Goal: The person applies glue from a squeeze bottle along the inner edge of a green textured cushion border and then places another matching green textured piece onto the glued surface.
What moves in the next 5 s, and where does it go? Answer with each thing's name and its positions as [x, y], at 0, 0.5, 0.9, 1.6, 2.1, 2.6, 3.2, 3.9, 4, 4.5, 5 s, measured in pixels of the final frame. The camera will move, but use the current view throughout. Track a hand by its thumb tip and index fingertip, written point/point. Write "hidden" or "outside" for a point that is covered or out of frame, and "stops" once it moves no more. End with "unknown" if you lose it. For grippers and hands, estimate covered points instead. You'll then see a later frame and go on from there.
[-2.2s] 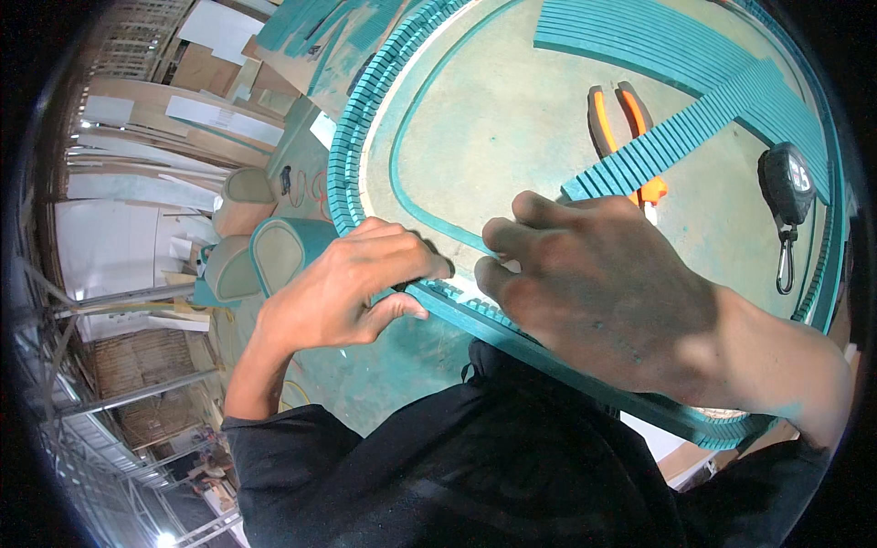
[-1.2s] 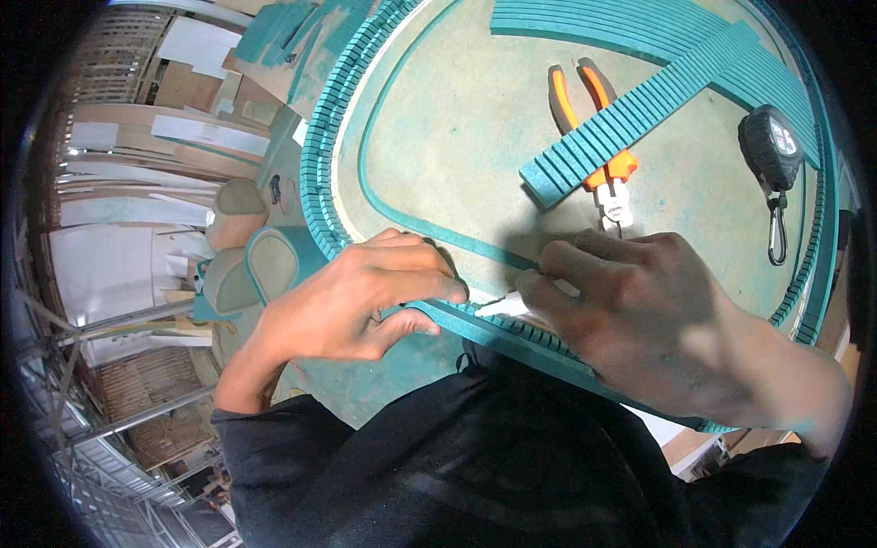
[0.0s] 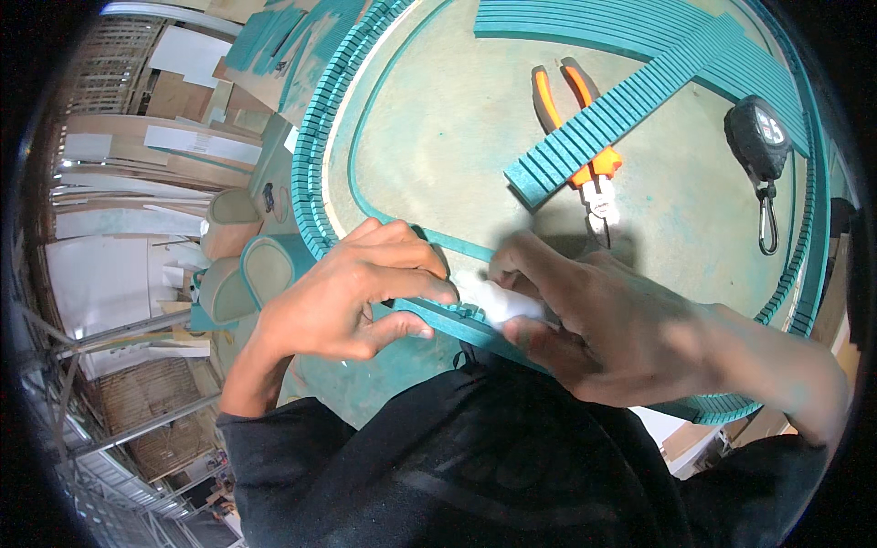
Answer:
white squeeze glue bottle: [502, 300] [498, 297] [505, 291] [567, 270] [572, 256] [567, 267] [556, 311] [576, 271] [636, 241] hidden hidden
rounded board with green ribbed border: [551, 164] [547, 168] [548, 164] [533, 180] [534, 177] [547, 166] [515, 177] [508, 196] [508, 196] [530, 161] [550, 163]
left hand: [421, 341]/[444, 302] [425, 351]/[444, 304] [426, 346]/[439, 301] [464, 409]/[446, 357] [484, 432]/[428, 355] [470, 425]/[420, 342] [445, 398]/[437, 336] [425, 373]/[415, 314] [358, 351]/[334, 309] [297, 285]/[297, 248] [395, 276]/[352, 254]
right hand: [518, 333]/[514, 286] [502, 333]/[503, 291] [517, 330]/[515, 290] [579, 306]/[586, 272] [588, 283]/[579, 231] [593, 297]/[583, 236] [586, 322]/[577, 298] [609, 296]/[599, 268] [647, 275]/[646, 240] unknown

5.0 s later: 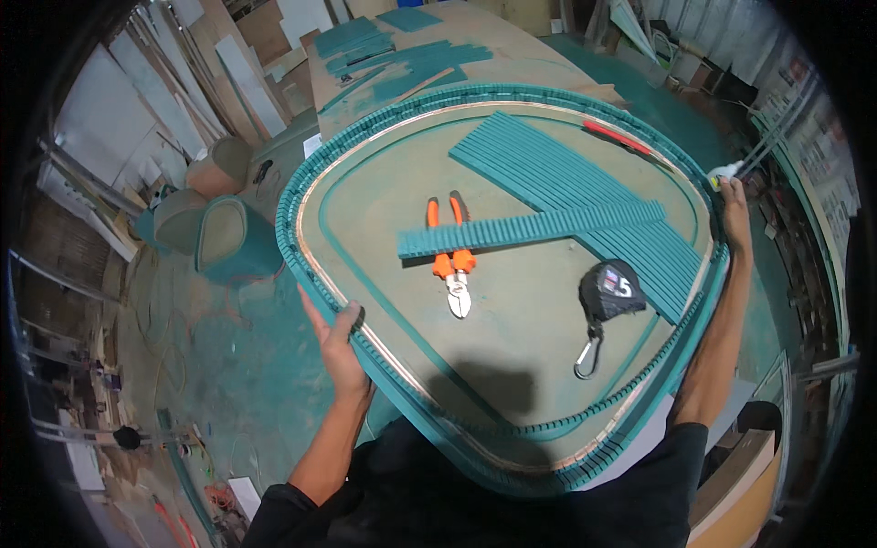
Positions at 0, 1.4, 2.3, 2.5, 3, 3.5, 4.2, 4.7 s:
white squeeze glue bottle: [724, 174] [784, 303] hidden hidden [744, 177] [458, 106] [446, 127] [436, 133]
rounded board with green ribbed border: [500, 260] [573, 224] [531, 244] [528, 245] [545, 233] [538, 225] [531, 227] [528, 226]
left hand: [350, 303]/[316, 278] [422, 165]/[417, 130] [394, 141]/[392, 151] [394, 139]/[389, 151] [402, 141]/[381, 158] [402, 153]/[394, 159] [395, 180]/[378, 185] [397, 191]/[384, 198]
right hand: [723, 175]/[716, 176] [785, 303]/[781, 304] unknown

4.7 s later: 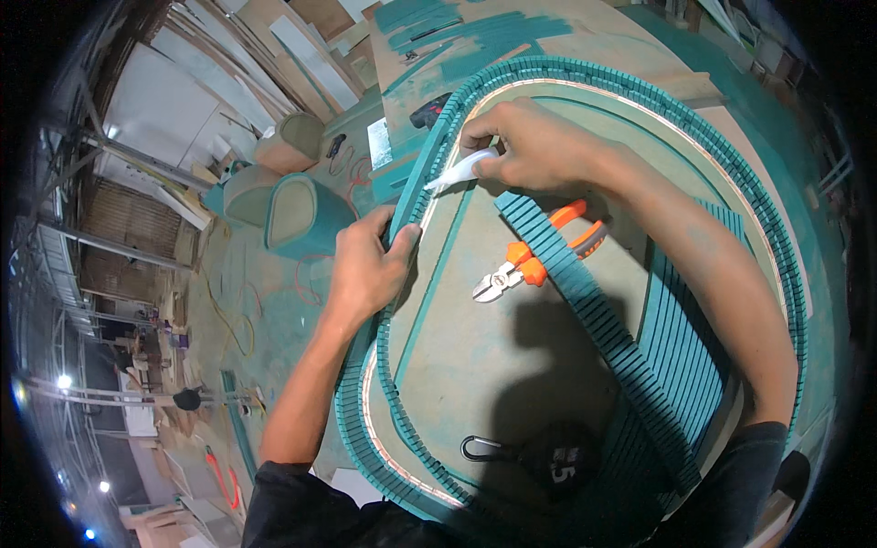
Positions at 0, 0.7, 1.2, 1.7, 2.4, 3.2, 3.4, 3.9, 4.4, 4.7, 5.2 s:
white squeeze glue bottle: [467, 169] [453, 185] [473, 171] [464, 171] [457, 294] [456, 265] [445, 252] [439, 245] [447, 253] [439, 259] [425, 266]
rounded board with green ribbed border: [569, 288] [556, 298] [558, 300] [557, 302] [586, 295] [553, 316] [549, 317] [547, 321] stops
left hand: [414, 230]/[404, 231] [419, 227]/[404, 217] [421, 229]/[400, 227] [423, 225]/[402, 220] [420, 226]/[401, 213] [408, 268]/[384, 270] [407, 268]/[385, 269] [410, 265]/[390, 267] [399, 288]/[383, 287] stops
right hand: [482, 169]/[479, 161] [466, 184]/[463, 171] [486, 173]/[485, 163] [478, 173]/[480, 165] [461, 313]/[472, 286] [470, 280]/[478, 262] [461, 265]/[469, 247] [453, 256]/[451, 237] [465, 263]/[459, 240] [455, 270]/[450, 247] [435, 276]/[441, 264]

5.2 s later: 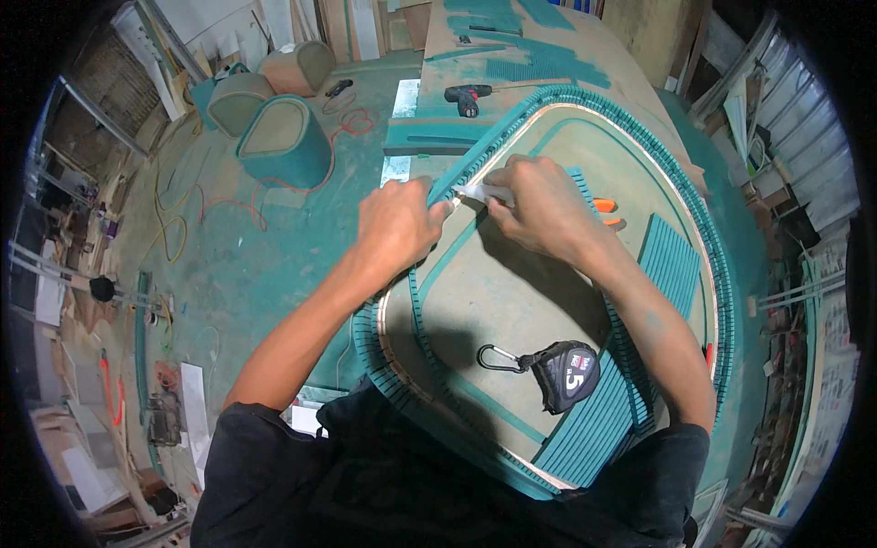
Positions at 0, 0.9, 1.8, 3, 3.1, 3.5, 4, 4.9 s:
white squeeze glue bottle: [488, 193] [472, 215] [464, 227] [453, 240] [453, 242] [481, 235] [488, 232] [448, 262]
left hand: [444, 208]/[423, 204] [424, 231]/[401, 229] [411, 246]/[389, 248] [412, 247]/[384, 251] [413, 245]/[385, 251] [409, 245]/[383, 252] [410, 250]/[378, 249] [391, 278]/[368, 282]
right hand: [497, 202]/[498, 197] [482, 222]/[485, 216] [476, 235]/[477, 231] [463, 248]/[466, 242] [463, 249]/[466, 243] [492, 243]/[494, 235] [493, 248]/[499, 235] [460, 272]/[469, 260]

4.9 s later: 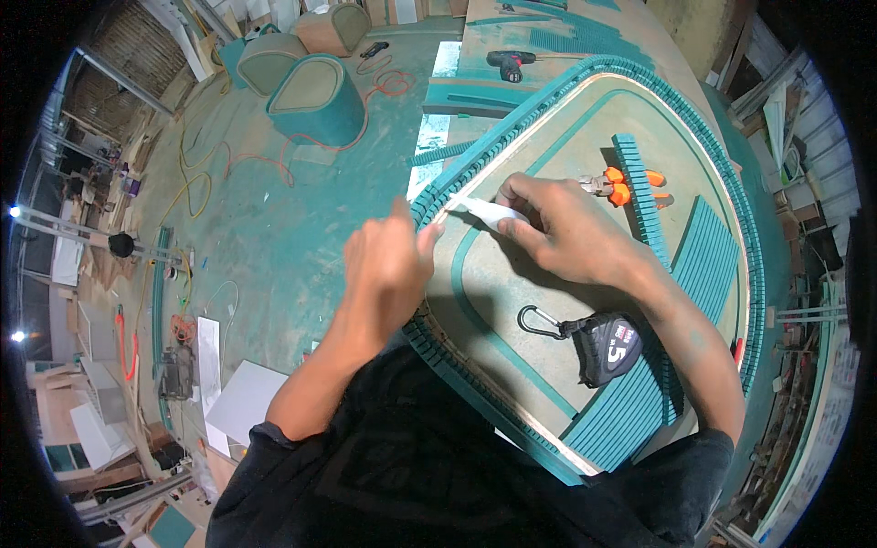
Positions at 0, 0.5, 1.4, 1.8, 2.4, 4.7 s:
white squeeze glue bottle: [493, 215] [479, 223] [483, 211] [482, 208] [496, 223] [463, 239]
left hand: [430, 229]/[404, 232] [422, 236]/[404, 233] [421, 234]/[402, 230] [420, 236]/[405, 220] [421, 239]/[401, 217] [405, 260]/[384, 264]
right hand: [506, 226]/[515, 215] [494, 231]/[497, 217] [501, 217]/[509, 211] [495, 218]/[505, 212] [513, 229]/[522, 222] [475, 248]/[487, 239]

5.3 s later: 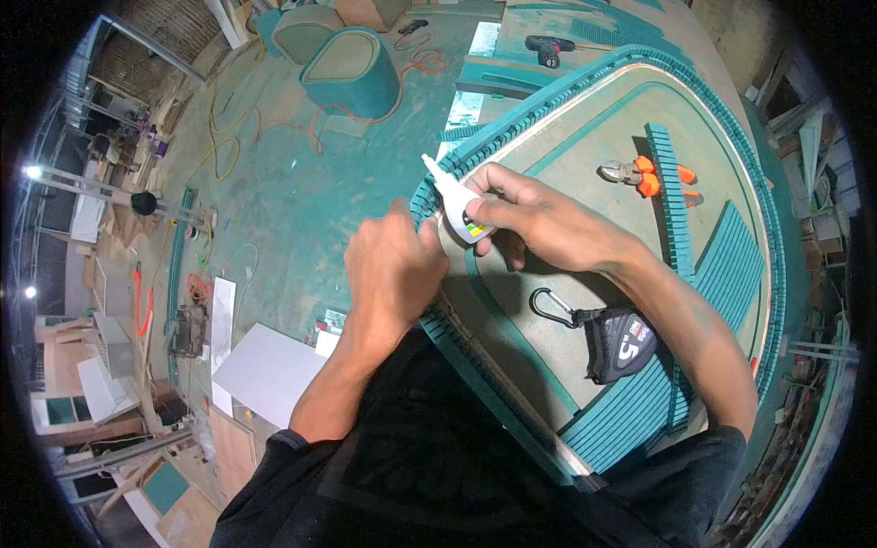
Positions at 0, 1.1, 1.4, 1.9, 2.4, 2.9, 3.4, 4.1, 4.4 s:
white squeeze glue bottle: [460, 207] [483, 239] [468, 234] [483, 228] [482, 257] [479, 238] [463, 232] [531, 235] [600, 300]
left hand: [427, 228]/[408, 227] [421, 251]/[396, 251] [421, 250]/[400, 249] [424, 247]/[398, 249] [426, 277]/[390, 270] [427, 263]/[391, 269] [418, 265]/[388, 259] [418, 260]/[390, 253] [415, 256]/[389, 254]
right hand: [468, 202]/[467, 213] [498, 246]/[512, 232] [488, 239]/[490, 218] [500, 233]/[508, 216] [502, 263]/[511, 250] [497, 244]/[502, 230] [480, 238]/[484, 217] [546, 253]/[550, 233] [615, 326]/[623, 311]

